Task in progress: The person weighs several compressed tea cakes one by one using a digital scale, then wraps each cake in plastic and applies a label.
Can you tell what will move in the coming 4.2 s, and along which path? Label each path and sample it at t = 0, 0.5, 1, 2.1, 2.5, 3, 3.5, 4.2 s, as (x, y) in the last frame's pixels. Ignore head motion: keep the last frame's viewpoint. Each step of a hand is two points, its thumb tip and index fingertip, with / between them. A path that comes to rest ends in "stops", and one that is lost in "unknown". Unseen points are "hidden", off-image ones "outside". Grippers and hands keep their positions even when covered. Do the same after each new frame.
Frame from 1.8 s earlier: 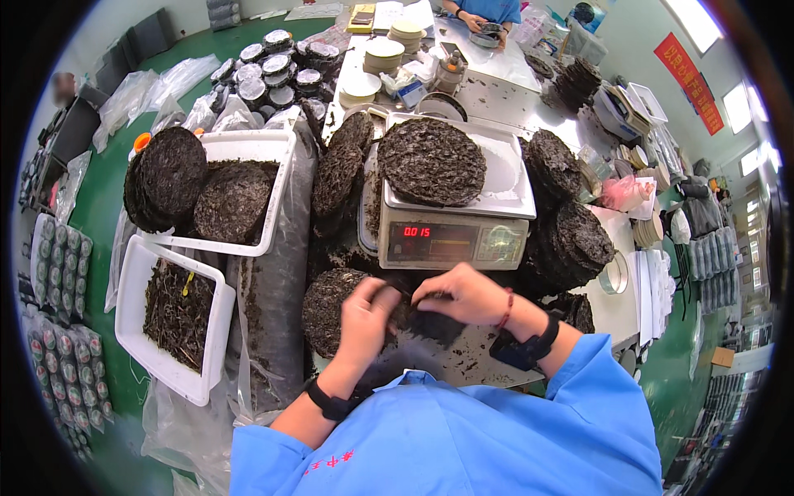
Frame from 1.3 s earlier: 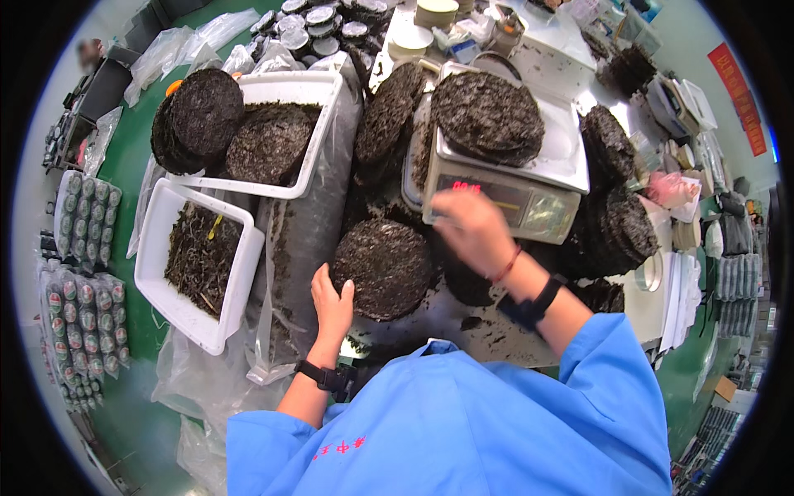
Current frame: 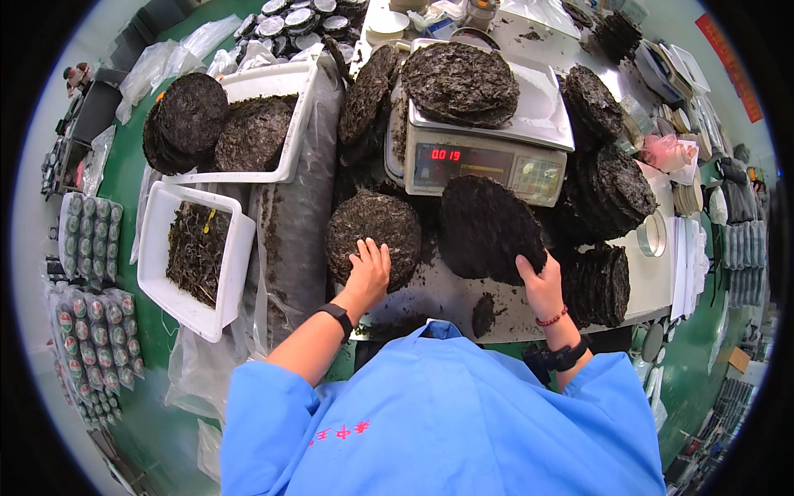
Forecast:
dark round tea cake: (460, 83) (460, 83) (460, 83) (612, 284) (620, 283) stops
dark round tea cake: (491, 231) (510, 230) hidden (536, 218) (464, 222) (460, 240) (532, 127) (445, 82)
dark round tea cake: (373, 239) (293, 192) (341, 218) (445, 101) stops
dark round tea cake: hidden (395, 243) (395, 243) (395, 243) (395, 243) (395, 243) (371, 245) (392, 217)
left hand: (376, 274)/(380, 243) (274, 231)/(262, 212) (292, 243)/(283, 222) (600, 444)/(632, 432) (521, 391)/(549, 381) (415, 324)/(425, 309) (354, 276)/(314, 254) (408, 277)/(400, 249)
right hand: (518, 258)/(518, 241) (537, 257)/(536, 239) (389, 177)/(408, 126) (601, 301)/(627, 287) (456, 273)/(468, 243) (458, 273)/(461, 246) (562, 174)/(561, 141) (423, 255)/(423, 225)

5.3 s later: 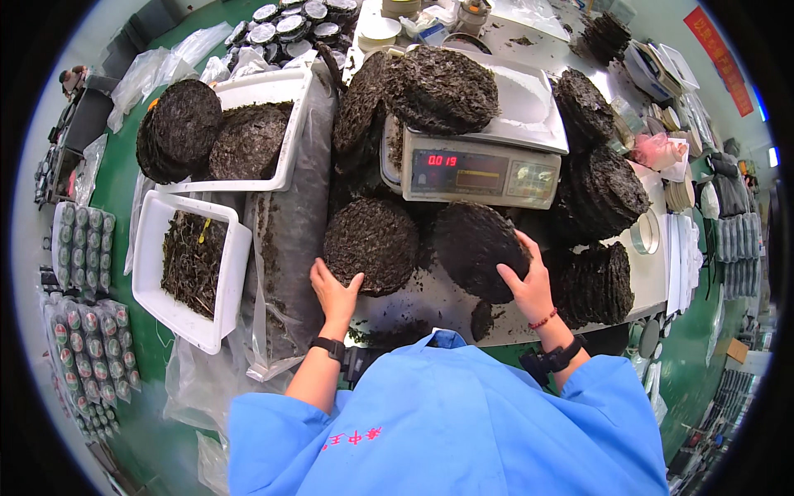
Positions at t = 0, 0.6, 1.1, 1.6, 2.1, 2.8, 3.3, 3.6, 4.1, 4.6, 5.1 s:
dark round tea cake: (442, 88) (442, 88) (442, 93) (660, 280) (615, 280) stops
dark round tea cake: (439, 120) (439, 120) (435, 103) (657, 283) (612, 281) hidden hidden hidden hidden hidden hidden
dark round tea cake: (480, 252) (363, 243) (273, 187) (446, 103) (446, 103) (446, 103) (446, 103) (446, 103) (446, 103) (446, 103) (445, 122)
dark round tea cake: (371, 246) (354, 253) (266, 199) hidden hidden hidden hidden hidden hidden hidden hidden
broken piece of tea cake: (472, 256) (472, 256) (472, 256) (472, 256) (472, 256) (464, 252) (458, 270) (439, 251) (481, 100) hidden hidden
left hand: (360, 276)/(317, 258) (347, 284)/(338, 252) (250, 223)/(232, 205) (470, 214)/(492, 175) (446, 288)/(462, 267) (399, 330)/(407, 310) (436, 265)/(436, 250) (427, 251)/(424, 242) (447, 247)/(432, 219) (376, 267)/(376, 267) (405, 280)/(406, 275)
right hand: (499, 264)/(518, 227) (387, 297)/(376, 265) (442, 141)/(430, 105) (641, 317)/(661, 294) (597, 299)/(624, 278) (475, 275)/(471, 260) (469, 271)/(454, 248) (440, 259)/(435, 246) (495, 71)/(483, 64) (474, 190)/(478, 157) (463, 149)/(457, 124)

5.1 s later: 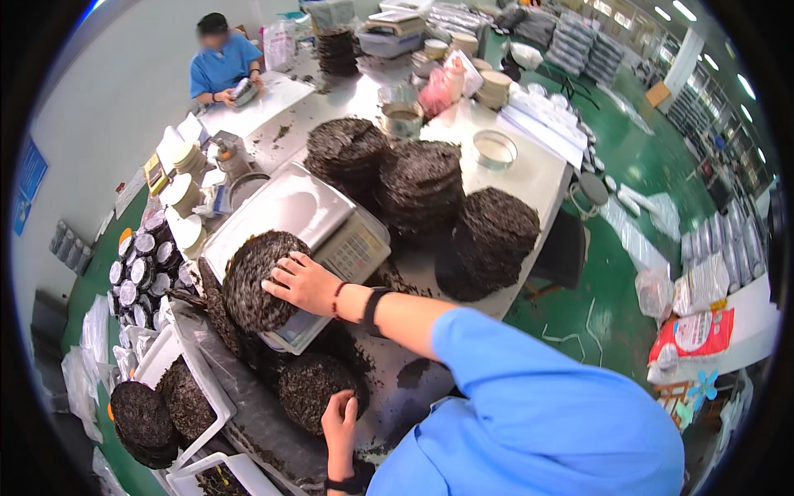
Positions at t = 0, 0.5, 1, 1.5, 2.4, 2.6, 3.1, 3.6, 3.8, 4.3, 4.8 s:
dark round tea cake: (267, 280) (558, 155) (514, 198) stops
black padded stool: (561, 252) (561, 252) (561, 252) (561, 243) (558, 243) (561, 246) (566, 268) (565, 245) hidden hidden hidden
left hand: (353, 400)/(351, 395) (456, 404)/(450, 397) (547, 320)/(541, 324) (541, 249)/(526, 250) (544, 226)/(532, 234) (539, 246)/(529, 252) (581, 277)/(589, 280) (589, 241)/(596, 249) (580, 197)/(587, 201) (565, 199)/(556, 200) (554, 204)/(541, 202)
right hand: (286, 294)/(266, 284) (592, 189)/(601, 166) (571, 307)/(566, 305) (574, 251)/(581, 254) (576, 269)/(569, 274) (576, 252)/(571, 257) (539, 250)/(533, 246) (572, 255)/(573, 256) (572, 231)/(571, 236) (548, 158)/(543, 159) (624, 144)/(621, 150)

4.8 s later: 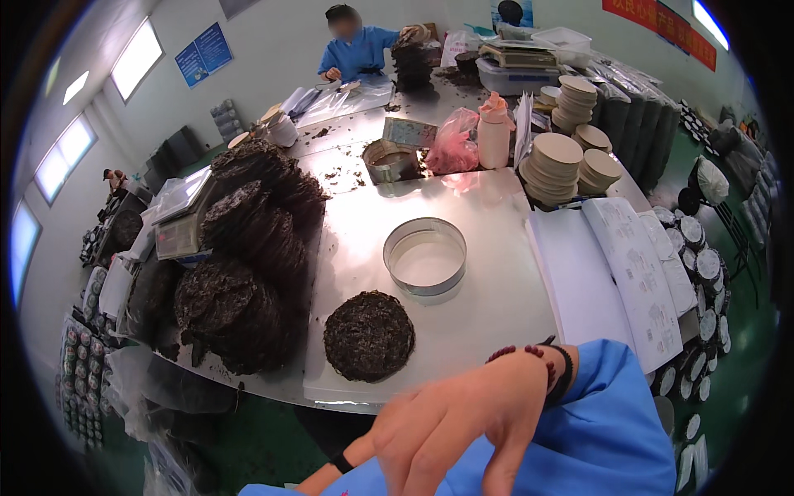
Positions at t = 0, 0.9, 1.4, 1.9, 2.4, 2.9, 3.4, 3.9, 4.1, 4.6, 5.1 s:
dark round tea cake: (368, 335) (368, 335) (368, 335) (368, 335) (368, 335) (368, 335) (368, 335) (342, 309) (341, 308) (336, 270) (419, 262)
round metal ring mold: (424, 255) (424, 255) (424, 255) (424, 255) (450, 288) (419, 267) stops
clear plastic sheet: (428, 291) (428, 291) (428, 291) (425, 294) (436, 279) (428, 262) (419, 267) stops
beige cardboard disc: (558, 149) (558, 149) (558, 149) (558, 149) (558, 149) (558, 149) (558, 149) (553, 148) (552, 144) (417, 231) hidden
left hand: (429, 407)/(429, 387) (465, 382)/(473, 351) (462, 385)/(469, 352) (459, 378)/(463, 344) (448, 334)/(445, 320) (459, 336)/(458, 322) (395, 360)/(383, 320) (360, 342)/(355, 310) (353, 335)/(350, 308) (341, 305)/(343, 272) (425, 302)/(418, 249)
right hand: outside (511, 353)/(515, 351) (506, 364)/(505, 359) (509, 355)/(512, 354) (481, 331)/(485, 330) (488, 308)/(499, 303) (556, 150)/(563, 140) (565, 163)/(566, 161) (565, 156)/(563, 154) (441, 264)/(440, 261) (436, 294)/(431, 248)

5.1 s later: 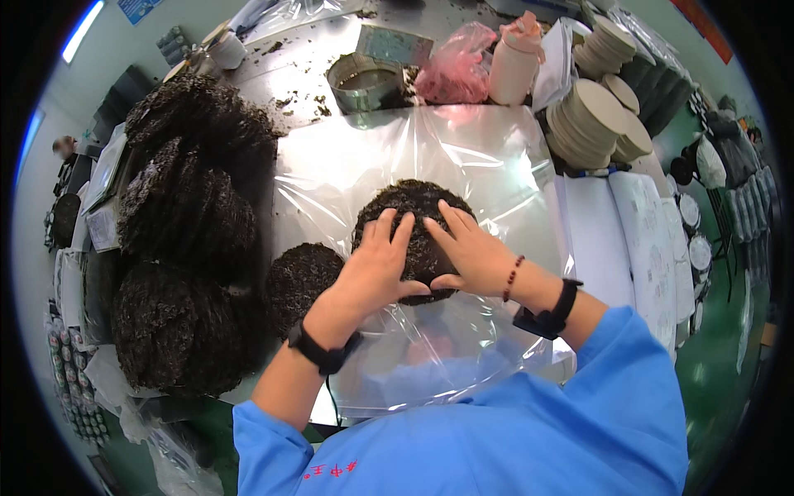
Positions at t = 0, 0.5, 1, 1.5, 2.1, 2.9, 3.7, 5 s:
dark round tea cake: (304, 285) (304, 285) (311, 332) (412, 243) (419, 246) (416, 254) (424, 251) (420, 271)
clear plastic sheet: (416, 252) (416, 252) (416, 252) (416, 252) (416, 252) (416, 252) (416, 252) (422, 269)
left hand: (422, 293)/(414, 221) (406, 300)/(354, 250) (343, 360)/(325, 318) (350, 258)/(352, 244) (445, 277)/(429, 258) (456, 270)/(441, 223) (452, 286)/(446, 226) (456, 295)/(453, 242)
right hand: (436, 281)/(430, 219) (387, 289)/(371, 249) (415, 297)/(435, 286) (427, 192)/(435, 185) (429, 209)/(440, 203) (451, 243)/(445, 231) (487, 234)/(496, 206) (440, 365)/(430, 346)

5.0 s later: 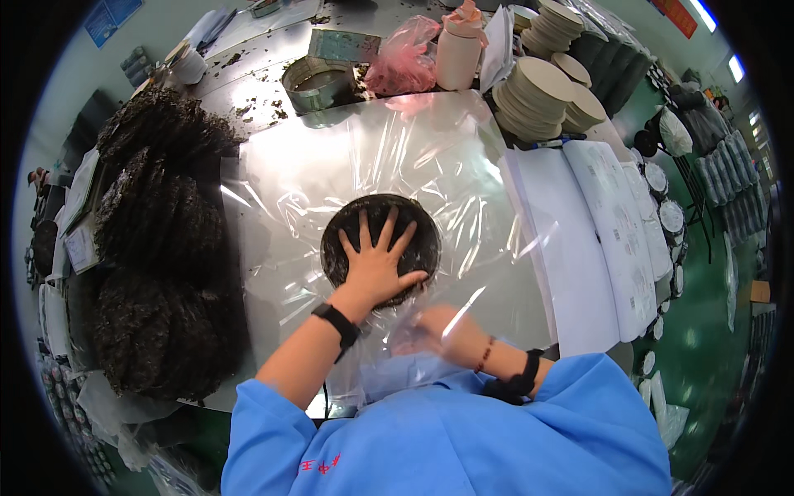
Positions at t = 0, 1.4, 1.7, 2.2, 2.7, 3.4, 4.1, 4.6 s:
dark round tea cake: (380, 250) (407, 292) (413, 290) (417, 297) (412, 295) stops
round metal ring mold: (380, 250) (408, 291) stops
clear plastic sheet: (382, 250) (385, 252) (367, 278) (417, 292) (412, 295) stops
white printed label: hidden hidden hidden hidden hidden (634, 288) (634, 287) (711, 211)
left hand: (421, 274)/(412, 223) (433, 305)/(422, 253) (419, 365)/(427, 356) (408, 299)/(411, 255) (406, 290)/(407, 262) (413, 307)/(426, 258) (415, 304)/(426, 256) (408, 298)/(419, 274)
right hand: (413, 344)/(400, 326) (434, 240)/(426, 208) (428, 294)/(414, 277) (430, 297)/(421, 283) (420, 316)/(408, 302) (610, 321)/(628, 305) (624, 304)/(626, 305) (671, 240)/(675, 229)

